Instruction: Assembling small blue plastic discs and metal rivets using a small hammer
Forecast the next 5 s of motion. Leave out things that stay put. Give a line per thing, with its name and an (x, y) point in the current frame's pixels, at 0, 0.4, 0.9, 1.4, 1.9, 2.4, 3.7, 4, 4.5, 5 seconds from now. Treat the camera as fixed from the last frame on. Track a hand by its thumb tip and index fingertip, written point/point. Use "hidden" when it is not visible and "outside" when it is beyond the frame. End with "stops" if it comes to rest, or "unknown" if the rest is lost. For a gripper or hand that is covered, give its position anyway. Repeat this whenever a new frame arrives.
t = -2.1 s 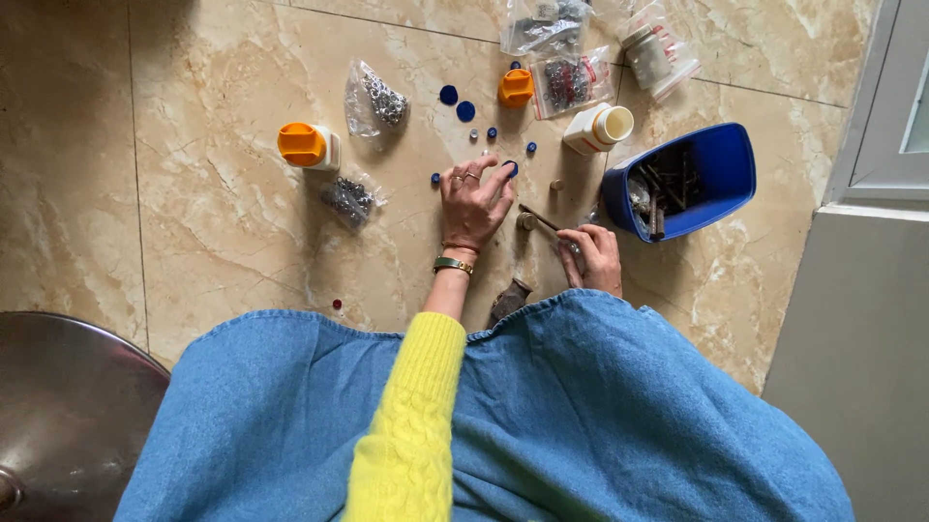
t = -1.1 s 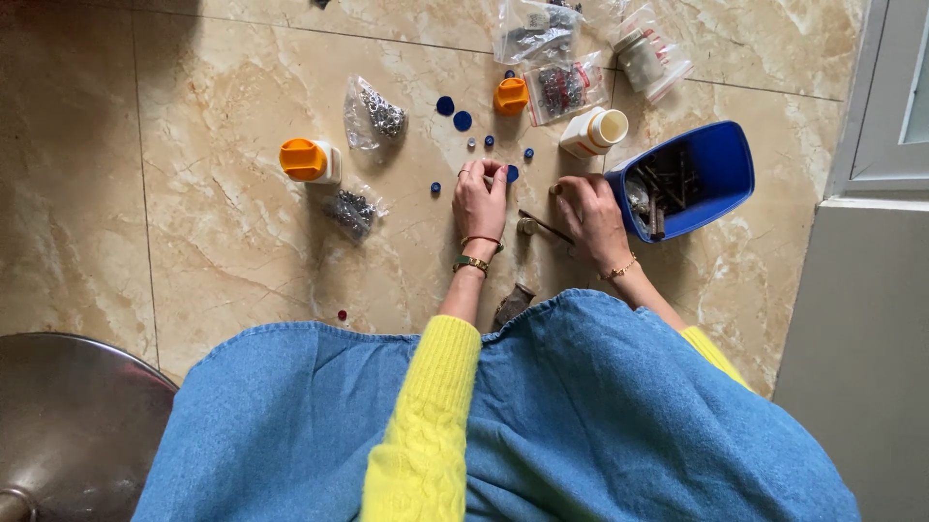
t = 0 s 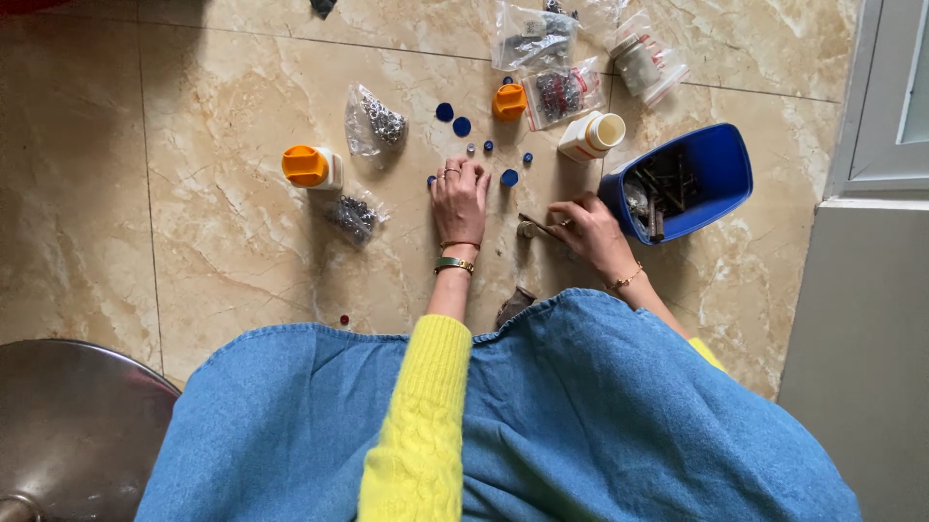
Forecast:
silver metal cap: (479, 170) (480, 174) (476, 176) (476, 174) (479, 186) (481, 197) hidden hidden hidden hidden
left hand: (493, 175)/(477, 176) (485, 179)/(476, 170) (486, 178)/(476, 176) (487, 180)/(476, 176) (487, 175)/(476, 177) (479, 159)/(469, 158) (515, 178)/(506, 172) (516, 180)/(506, 169) (508, 183)/(503, 171) (505, 185)/(505, 171)
right hand: (554, 229)/(552, 208) (565, 236)/(560, 218) (563, 233)/(563, 218) (562, 218)/(566, 207) (559, 212)/(564, 202) (558, 212)/(563, 202) (558, 217)/(562, 207) (557, 215)/(560, 205) (533, 185)/(538, 174) (517, 175)/(521, 165)

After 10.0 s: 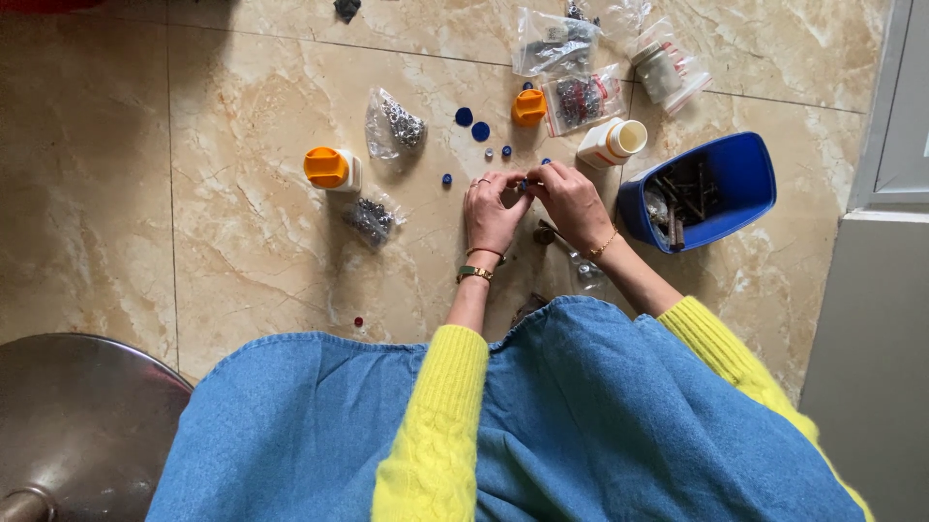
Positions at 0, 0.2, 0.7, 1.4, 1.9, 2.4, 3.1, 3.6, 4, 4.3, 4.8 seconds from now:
hollow brass die tube: (518, 191) (519, 191) (523, 190) (522, 190) (520, 189) (520, 190) (520, 189) (519, 186) (528, 183) (531, 182) (537, 183)
right hand: (529, 188)/(532, 179) (529, 188)/(533, 178) (536, 178)/(542, 168) (535, 176)/(541, 166) (531, 185)/(533, 174) (530, 186)/(532, 173) (526, 187)/(533, 179) (524, 190)/(534, 182) (536, 175)/(543, 169) (549, 183)/(554, 173) (572, 218)/(571, 205)

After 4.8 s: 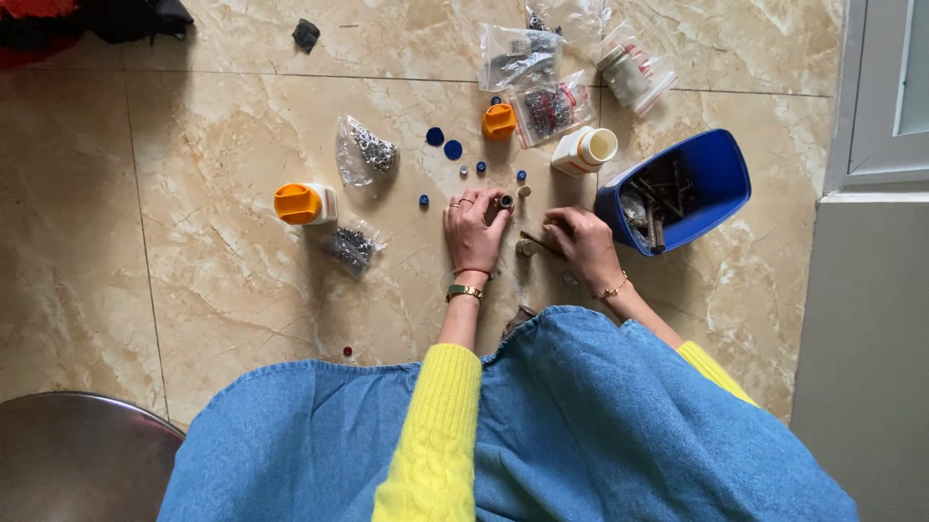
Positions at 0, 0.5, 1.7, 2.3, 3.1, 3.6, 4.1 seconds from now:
hollow brass die tube: (504, 203) (496, 206) (493, 178) stops
small silver rivet: (463, 171) (463, 171) hidden hidden (528, 210) (523, 212) (462, 206)
thin metal punch rod: (544, 246) (511, 205) (544, 243) (544, 243) (544, 243) hidden hidden
left hand: (511, 210)/(503, 196) (506, 217)/(505, 197) (486, 193)/(487, 171) (475, 177)/(469, 182) (524, 210)/(516, 209) (519, 210)/(517, 211) (457, 198)/(457, 194)
right hand: (548, 229)/(545, 216) (505, 213)/(515, 204) (543, 207)/(537, 204) (537, 231)/(536, 219) (531, 212)/(533, 202) (529, 217)/(530, 207) (489, 222)/(491, 203)

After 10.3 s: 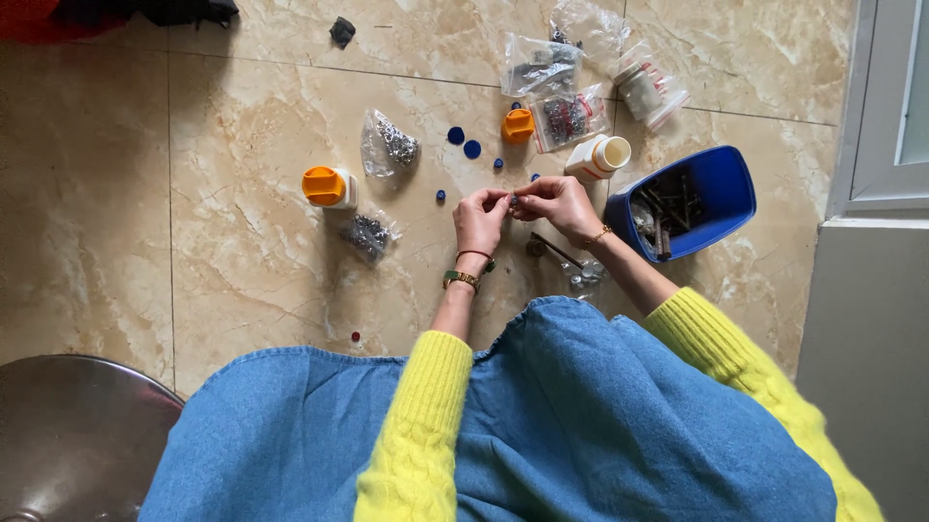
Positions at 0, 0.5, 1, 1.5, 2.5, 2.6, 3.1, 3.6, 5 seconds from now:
small brass plunger: hidden hidden hidden hidden (535, 195) (527, 196) (510, 200) stops
right hand: (520, 200)/(515, 192) (521, 202)/(515, 195) (520, 202)/(517, 195) (522, 203)/(520, 197) (531, 201)/(531, 190) (530, 197)/(529, 189) (515, 206)/(515, 196) (513, 207)/(514, 200) (539, 270)/(554, 242)

